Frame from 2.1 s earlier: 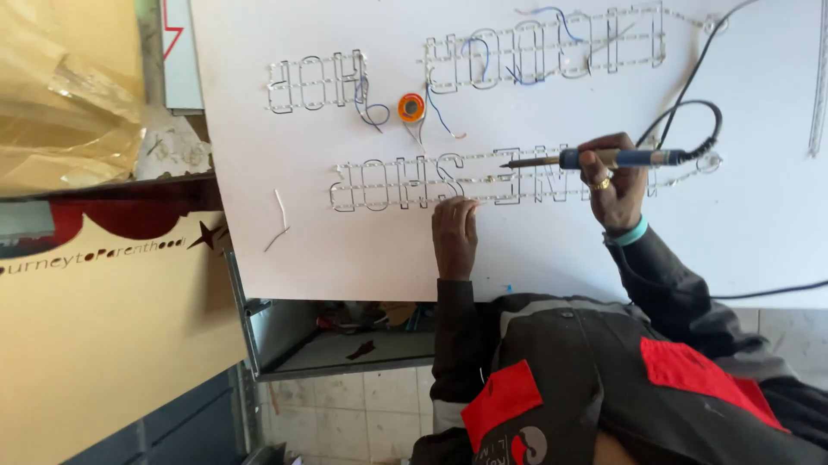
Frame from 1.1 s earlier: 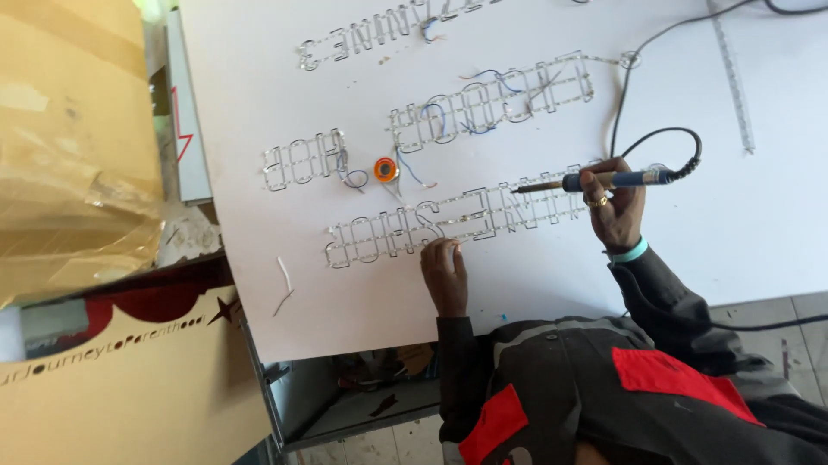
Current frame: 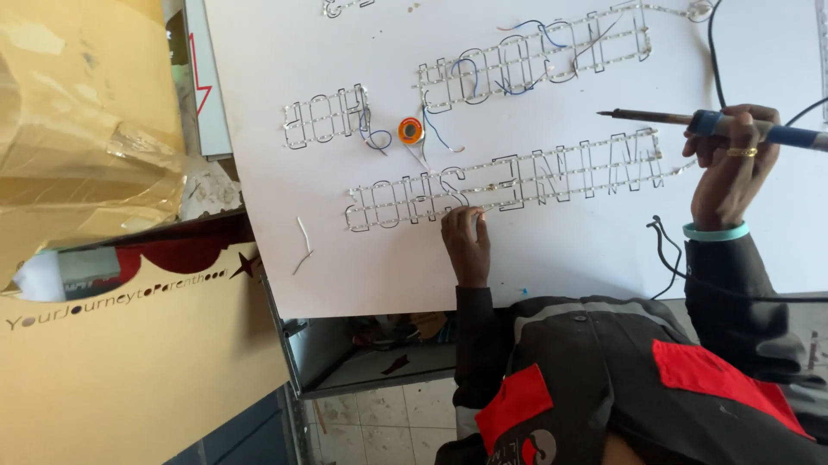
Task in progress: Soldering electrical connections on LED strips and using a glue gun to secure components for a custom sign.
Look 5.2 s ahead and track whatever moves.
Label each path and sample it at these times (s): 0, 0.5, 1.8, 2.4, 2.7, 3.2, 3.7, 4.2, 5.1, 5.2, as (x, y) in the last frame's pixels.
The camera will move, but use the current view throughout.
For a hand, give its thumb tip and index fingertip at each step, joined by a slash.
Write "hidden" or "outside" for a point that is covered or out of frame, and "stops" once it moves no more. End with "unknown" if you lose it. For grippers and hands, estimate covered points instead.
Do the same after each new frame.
blue soldering iron: (724, 125) (667, 145) (687, 133) (586, 141) (571, 151) (554, 160) (545, 159) (546, 160) (550, 152) (550, 152)
thin solder wire strand: (430, 174) (431, 176) (430, 175) (420, 170) (419, 169) (413, 164) stops
left hand: (480, 215)/(481, 210) (481, 216)/(482, 211) (478, 218)/(480, 214) (463, 188)/(460, 188) (466, 193)/(466, 190) (470, 172)/(469, 173) stops
right hand: (744, 112)/(726, 122) (678, 132)/(670, 140) (694, 124)/(691, 125) (577, 132)/(576, 131) (558, 141)/(561, 138) (543, 154)/(544, 148) (536, 155)/(537, 150) (536, 157)/(538, 150) (543, 146)/(543, 143) (544, 147)/(543, 142)

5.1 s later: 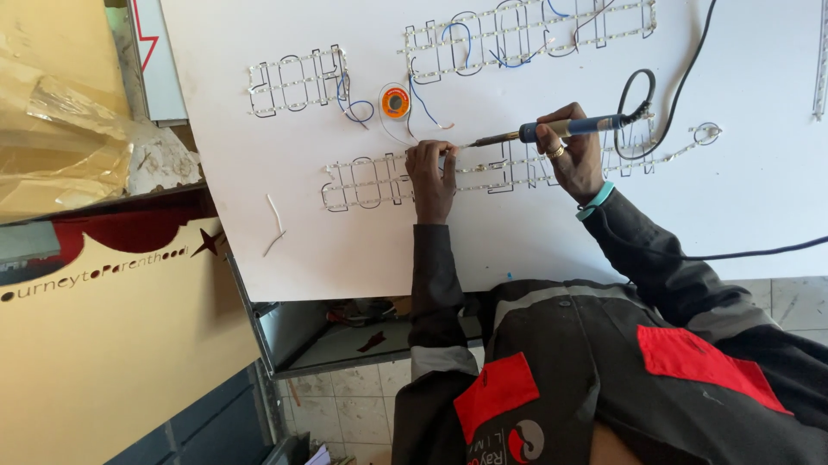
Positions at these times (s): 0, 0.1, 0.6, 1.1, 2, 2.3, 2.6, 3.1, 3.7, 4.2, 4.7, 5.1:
right hand: (537, 124)/(537, 120) (538, 125)/(537, 120) (540, 123)/(537, 117) (539, 125)/(538, 118) (545, 125)/(540, 120) (545, 125)/(541, 120) (541, 126)/(538, 120) (543, 128)/(540, 122) (541, 126)/(539, 120) (554, 123)/(548, 118) stops

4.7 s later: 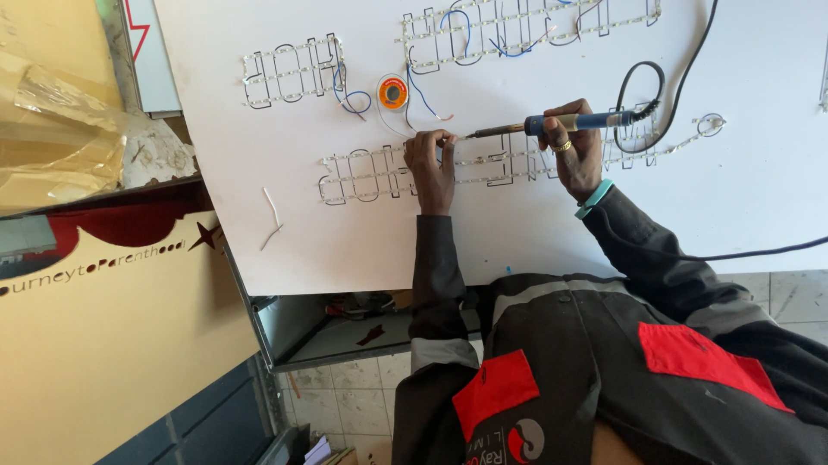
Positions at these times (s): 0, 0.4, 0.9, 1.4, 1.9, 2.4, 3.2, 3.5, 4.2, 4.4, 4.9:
blue soldering iron: (546, 124) (548, 125) (547, 125) (568, 155) (564, 161) stops
thin solder wire strand: (392, 127) (392, 126) (394, 127) (407, 135) (411, 137) stops
left hand: (454, 136)/(452, 138) (454, 138)/(451, 140) (458, 138)/(453, 139) (466, 175)/(463, 175) (474, 178)/(470, 178) stops
right hand: (552, 118)/(545, 111) (555, 118)/(548, 111) (552, 117)/(546, 113) (572, 146)/(565, 143) (563, 152)/(557, 151) stops

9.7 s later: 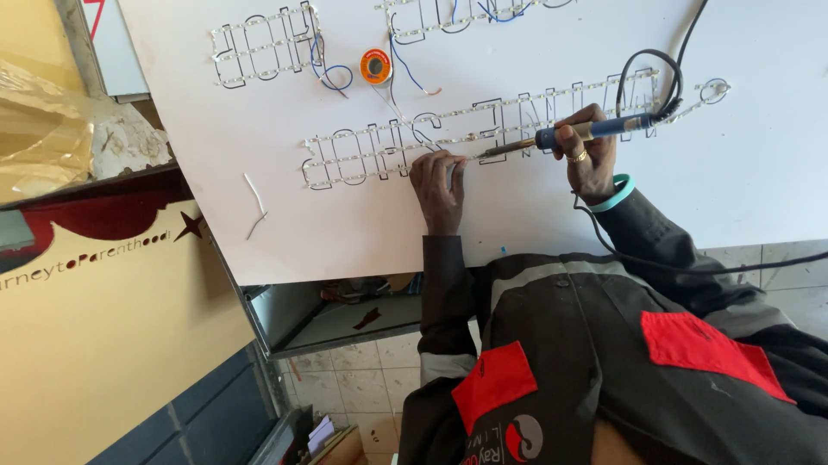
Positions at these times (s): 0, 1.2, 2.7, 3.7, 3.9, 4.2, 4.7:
blue soldering iron: (560, 136) (557, 135) (572, 125) (701, 113) (669, 107) (586, 138) (520, 186)
short blue wire: (499, 19) (499, 19) (499, 19) (500, 45) (528, 112) (535, 199) (504, 225)
left hand: (466, 160)/(462, 160) (469, 161)/(465, 159) (462, 159)/(459, 155) (489, 18)/(481, 26) (531, 89)/(522, 82) (533, 173)/(541, 167) (505, 207)/(502, 210)
right hand: (565, 125)/(558, 123) (560, 124)/(554, 122) (581, 110)/(567, 111) (731, 109)/(710, 92) (663, 154)/(649, 107) (551, 180)/(564, 152) (520, 211)/(511, 197)

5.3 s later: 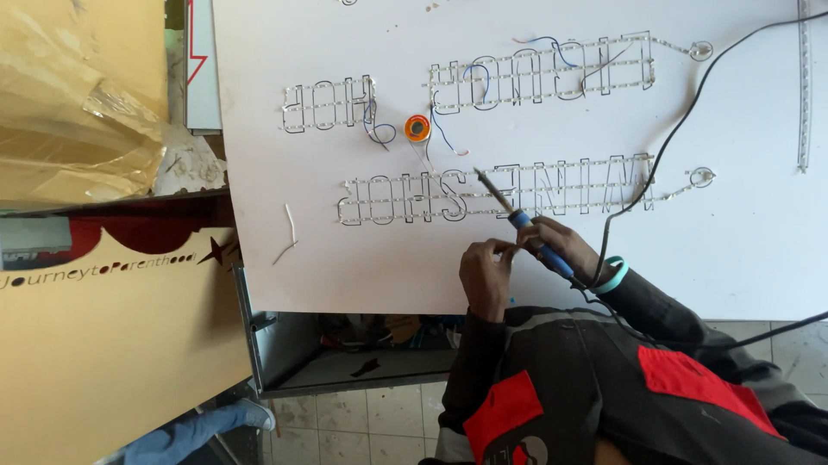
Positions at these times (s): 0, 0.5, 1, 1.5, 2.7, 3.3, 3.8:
blue soldering iron: (528, 229) (573, 175) (553, 173) (564, 177) (521, 207) (515, 228) (507, 239)
short blue wire: (514, 258) (490, 243) (481, 242) (486, 223) (508, 233) (507, 247) (506, 257)
left hand: (518, 247)/(511, 250) (480, 227)/(475, 223) (482, 241)/(480, 236) (485, 223)/(484, 221) (506, 233)/(504, 233) (504, 249)/(507, 248) (504, 254)/(499, 252)
right hand: (526, 249)/(516, 238) (585, 164)/(572, 167) (561, 158)/(546, 165) (574, 159)/(555, 170) (512, 234)/(512, 223) (520, 244)/(514, 247) (514, 252)/(508, 257)

